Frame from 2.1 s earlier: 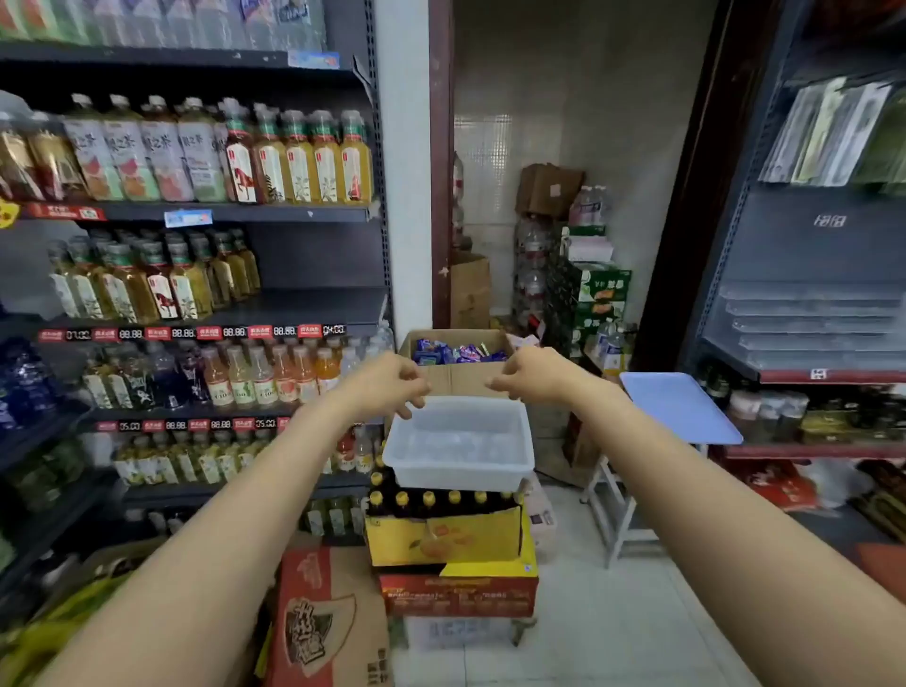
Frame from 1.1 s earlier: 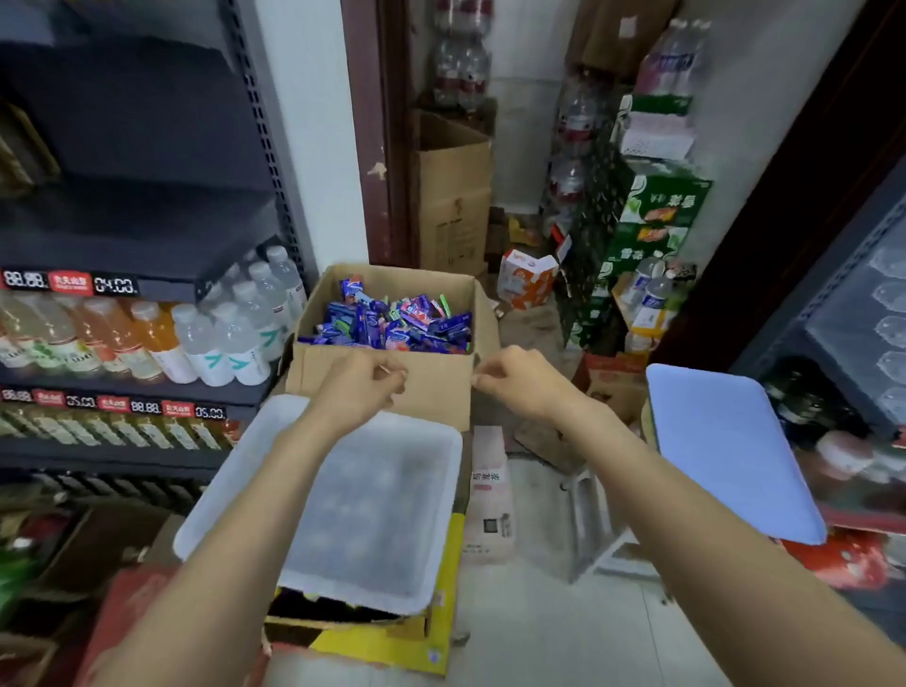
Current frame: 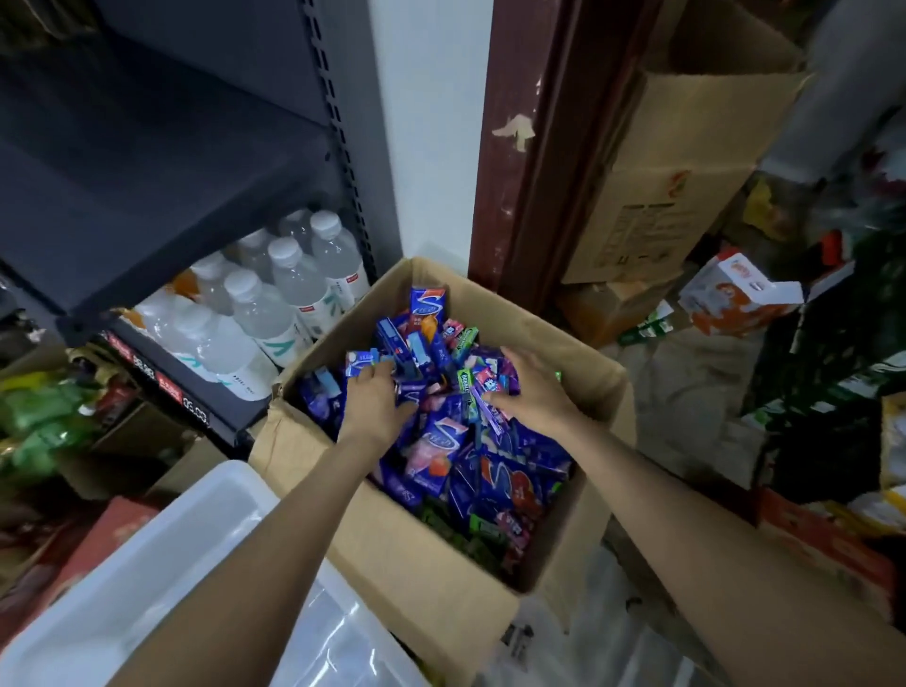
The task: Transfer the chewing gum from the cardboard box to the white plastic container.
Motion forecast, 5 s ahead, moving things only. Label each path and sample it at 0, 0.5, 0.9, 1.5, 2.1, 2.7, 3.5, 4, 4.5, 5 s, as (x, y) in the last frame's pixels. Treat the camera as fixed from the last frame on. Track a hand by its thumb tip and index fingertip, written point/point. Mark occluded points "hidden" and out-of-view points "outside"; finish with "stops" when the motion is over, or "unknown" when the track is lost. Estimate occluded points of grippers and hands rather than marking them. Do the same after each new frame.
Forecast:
bunch of dark blue gum packs: hidden (407, 396) (398, 374) (302, 420) (194, 601) (219, 600) (216, 572) stops
bunch of blue, pink and green gum packs: (486, 385) (483, 386) (480, 386) (400, 398) (219, 620) (256, 593) stops
left hand: (413, 404)/(388, 361) (418, 405)/(396, 369) (420, 380)/(387, 352) (294, 404)/(273, 382) (187, 602)/(178, 577) (210, 586)/(230, 533) (201, 558)/(219, 532) (441, 405)/(442, 384) (440, 356)/(460, 328) (443, 339)/(432, 329)
right hand: (483, 391)/(503, 344) (475, 406)/(488, 366) (475, 395)/(481, 371) (396, 382)/(403, 344) (197, 609)/(223, 584) (255, 587)/(273, 546) (287, 578)/(282, 555) (510, 408)/(511, 389) (500, 375)/(507, 345) (495, 367)/(502, 360)

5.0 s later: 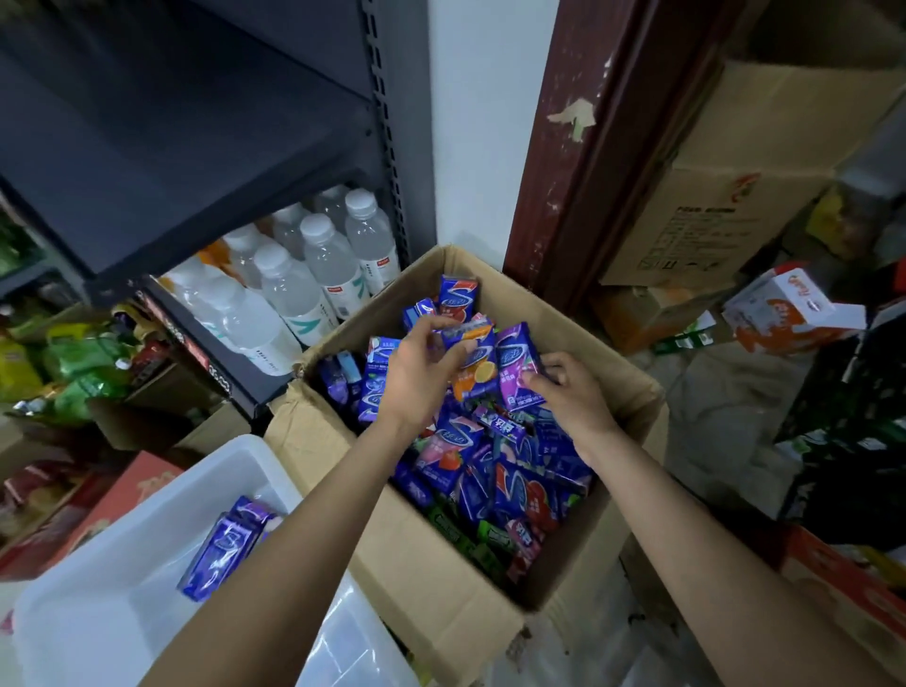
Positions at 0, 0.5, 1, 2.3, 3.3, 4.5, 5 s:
blue and orange gum pack: (473, 361) (250, 507) (277, 590) hidden hidden (247, 634) (247, 634)
blue and purple gum pack: (518, 367) (284, 523) (303, 621) hidden hidden (309, 633) (309, 633)
bunch of blue gum packs: hidden hidden hidden (454, 302) (448, 322) (231, 476) (200, 563)
blue gum pack with small gum stick: hidden hidden hidden hidden hidden (303, 498) (265, 593)
left hand: (471, 338)/(460, 326) (200, 512)/(197, 490) (232, 598)/(256, 559) (449, 351)/(437, 308) (451, 350)/(440, 297) (204, 481)/(206, 450) (161, 575)/(176, 532)
right hand: (523, 371)/(531, 365) (261, 554)/(298, 477) (301, 644)/(314, 598) (502, 377)/(514, 336) (489, 366)/(483, 338) (287, 451)/(284, 454) (264, 568)/(273, 546)

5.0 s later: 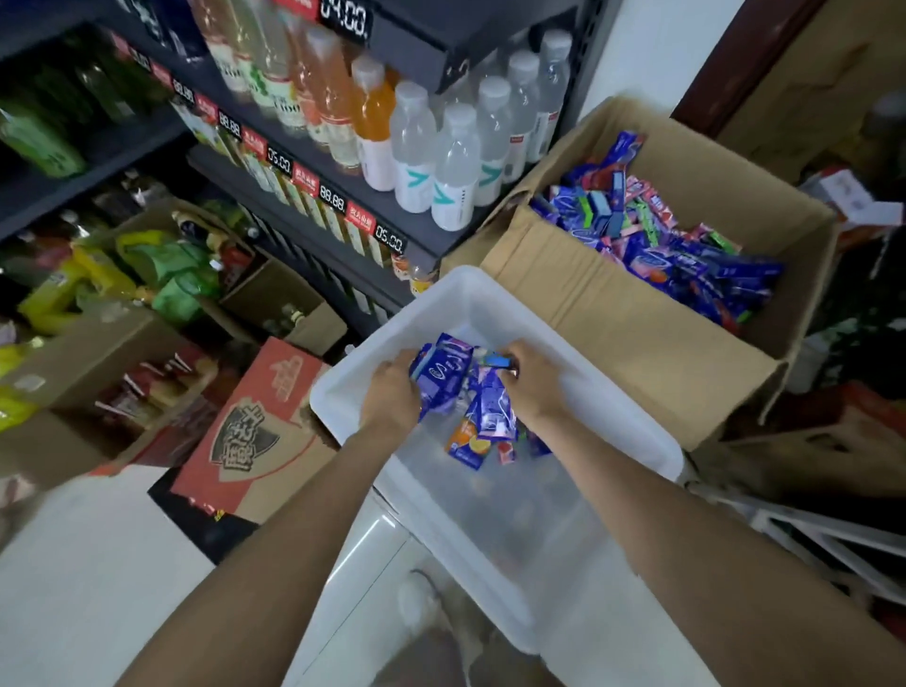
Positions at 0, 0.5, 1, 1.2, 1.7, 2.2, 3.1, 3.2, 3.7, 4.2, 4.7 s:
bunch of blue gum packs: (442, 373) (462, 357) (484, 339) (484, 339) (484, 339) hidden hidden hidden hidden hidden hidden
blue gum pack with small gum stick: (494, 399) (516, 440) (516, 440) (516, 440) (516, 440) (516, 440) (516, 440) (516, 440) (516, 440) hidden hidden
blue and pink gum pack: hidden hidden hidden (663, 257) (663, 208) (601, 183) (459, 362) (433, 390) (414, 437) hidden hidden
handful of blue gum packs and sticks: hidden hidden hidden hidden (656, 235) (586, 216) (497, 340) (481, 368) (476, 409) (503, 439) (503, 439)
bunch of blue and green gum packs: hidden hidden hidden hidden hidden hidden hidden hidden hidden (613, 188) (590, 201)
left hand: (420, 377)/(415, 349) (533, 272)/(541, 261) (672, 249)/(657, 215) (663, 277)/(626, 247) (654, 204)/(624, 202) (587, 173)/(564, 176) (459, 350)/(437, 341) (440, 386)/(414, 362) (436, 380)/(434, 357) (597, 211)/(599, 204) (599, 236)/(604, 185)
right hand: (505, 370)/(501, 358) (621, 284)/(602, 264) (674, 271)/(674, 238) (675, 273)/(670, 242) (692, 211)/(681, 223) (604, 191)/(613, 187) (517, 347)/(508, 311) (499, 380)/(491, 346) (503, 395)/(497, 372) (671, 217)/(657, 207) (625, 255)/(619, 217)

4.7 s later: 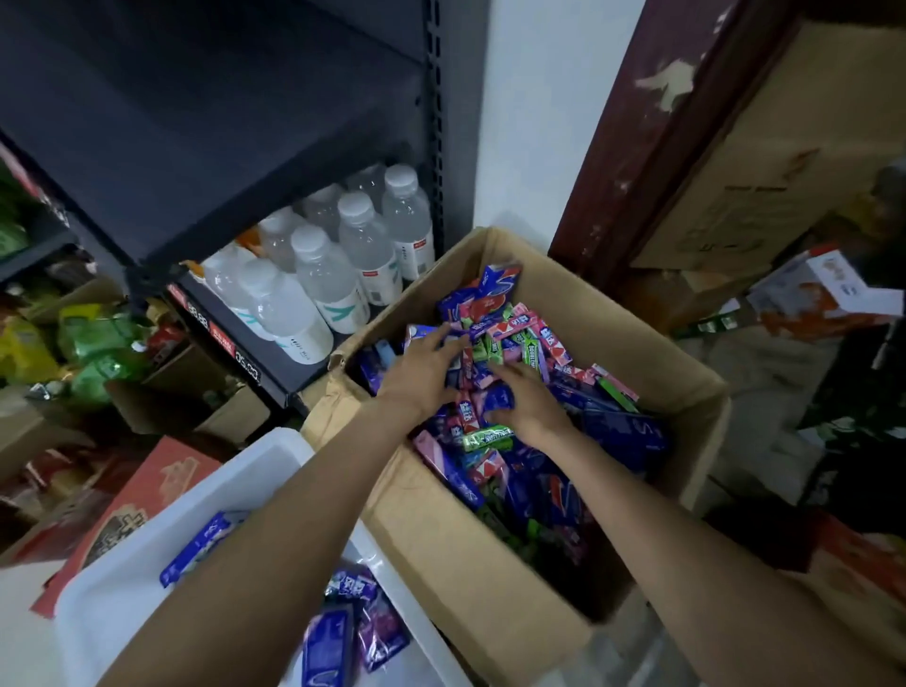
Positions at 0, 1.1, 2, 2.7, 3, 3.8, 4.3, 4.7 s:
bunch of blue and green gum packs: (442, 351) (265, 473) (249, 621) hidden hidden hidden hidden hidden
bunch of blue and pink gum packs: (495, 397) (376, 458) outside stops
stack of blue gum packs: hidden hidden hidden (421, 380) (422, 382) (234, 541) (254, 589) (258, 567)
left hand: (451, 392)/(463, 330) (277, 487)/(251, 430) (255, 586)/(264, 545) (402, 427)/(331, 373) (400, 427)/(335, 378) (187, 552)/(186, 509) (173, 637)/(183, 584) (206, 556)/(222, 528)
right hand: (484, 413)/(488, 362) (362, 457)/(387, 389) (354, 567)/(347, 530) (417, 405)/(425, 379) (407, 419)/(416, 392) (228, 583)/(221, 529) (307, 592)/(310, 549) (352, 545)/(334, 513)

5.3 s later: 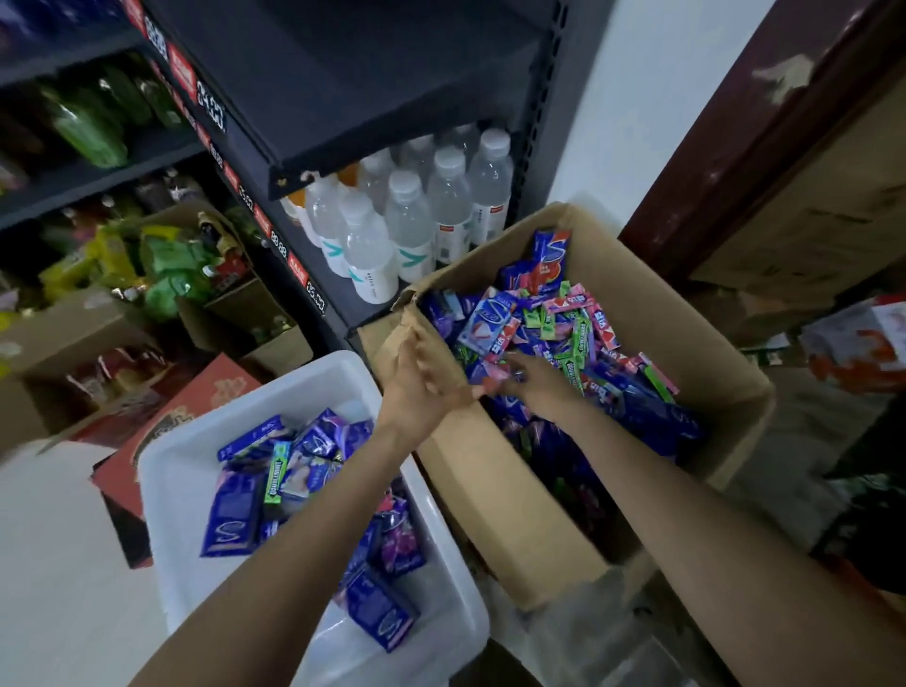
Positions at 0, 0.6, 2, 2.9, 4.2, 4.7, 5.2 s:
handful of blue and pink gum packs: (494, 375) (482, 381) (542, 337) (306, 497) (331, 544) stops
dark blue gum packs: hidden (449, 309) hidden hidden (457, 313) (469, 305) (263, 463)
left hand: (481, 388)/(415, 331) (471, 390)/(417, 338) (510, 329)/(512, 322) (227, 526)/(222, 515) (440, 343)/(406, 286) (449, 303)/(427, 263) (254, 452)/(244, 446)
right hand: (487, 383)/(495, 355) (477, 402)/(479, 381) (534, 332)/(542, 296) (304, 502)/(314, 462) (455, 315)/(464, 300) (481, 286)/(475, 259) (286, 443)/(287, 421)

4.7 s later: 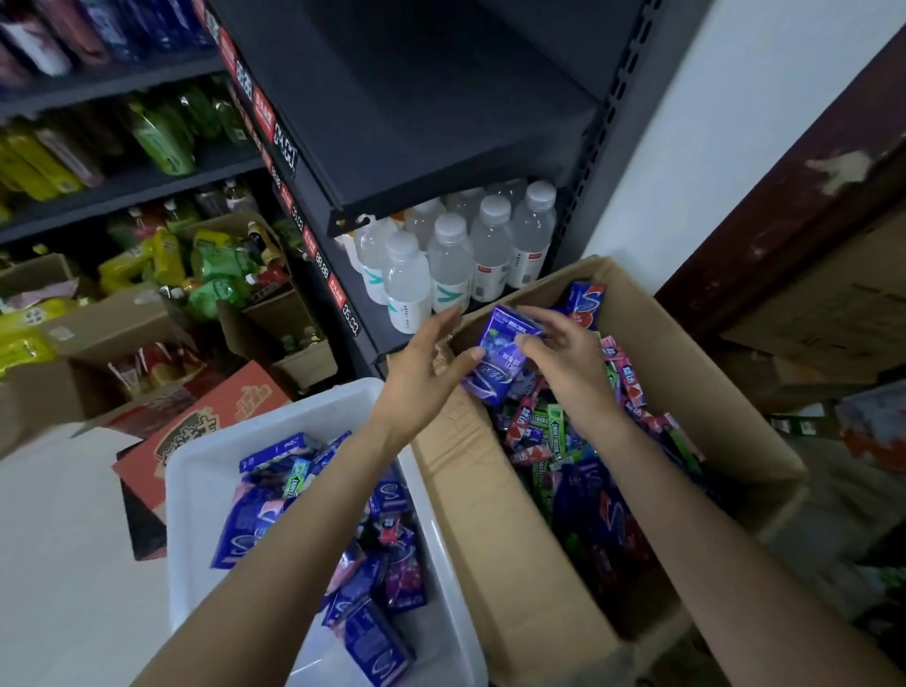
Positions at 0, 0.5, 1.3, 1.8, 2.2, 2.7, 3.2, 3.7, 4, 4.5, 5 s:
dark blue gum packs: (501, 354) (293, 479) (243, 481) stops
bunch of light blue and pink gum packs: hidden (518, 366) (518, 366) (518, 366) (507, 370) (514, 369) (498, 381) (514, 344) (380, 421) (293, 551) (306, 548)
left hand: (482, 350)/(464, 307) (278, 472)/(270, 465) (422, 419)/(430, 395) (498, 417)/(454, 329) (489, 402)/(446, 326) (485, 401)/(447, 327) (476, 395)/(443, 324) (472, 356)/(463, 326) (370, 431)/(364, 398) (264, 573)/(271, 523) (387, 472)/(399, 446)
right hand: (515, 336)/(512, 310) (310, 467)/(313, 445) (503, 429)/(493, 402) (510, 419)/(532, 369) (494, 389)/(526, 342) (513, 372)/(516, 347) (492, 399)/(509, 352) (502, 346)/(514, 329) (384, 419)/(388, 397) (345, 583)/(354, 537) (498, 487)/(480, 457)

